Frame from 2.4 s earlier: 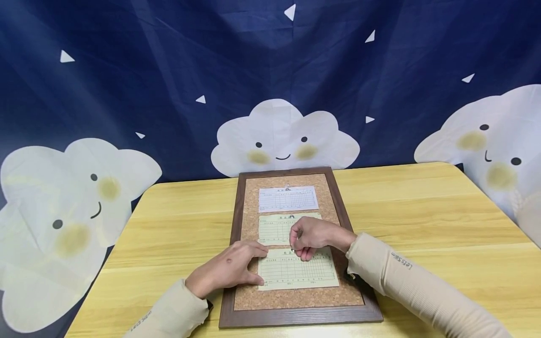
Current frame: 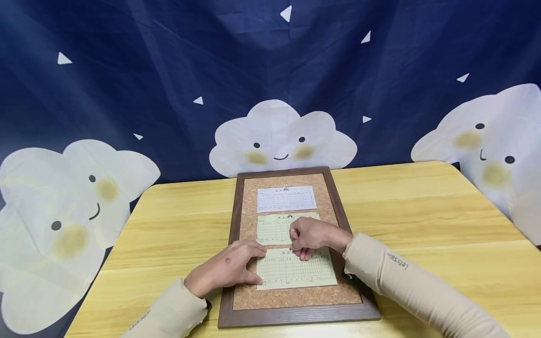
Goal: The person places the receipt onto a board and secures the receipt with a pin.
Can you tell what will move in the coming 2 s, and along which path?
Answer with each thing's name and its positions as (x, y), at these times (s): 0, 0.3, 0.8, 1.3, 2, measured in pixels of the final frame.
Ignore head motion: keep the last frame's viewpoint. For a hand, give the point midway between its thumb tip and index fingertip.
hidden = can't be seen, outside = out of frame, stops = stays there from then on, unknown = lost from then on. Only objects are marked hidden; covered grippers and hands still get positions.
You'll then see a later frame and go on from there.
left hand: (263, 269) (263, 269) (263, 268) (258, 258) (247, 232)
right hand: (293, 247) (294, 247) (295, 247) (303, 246) (315, 221)

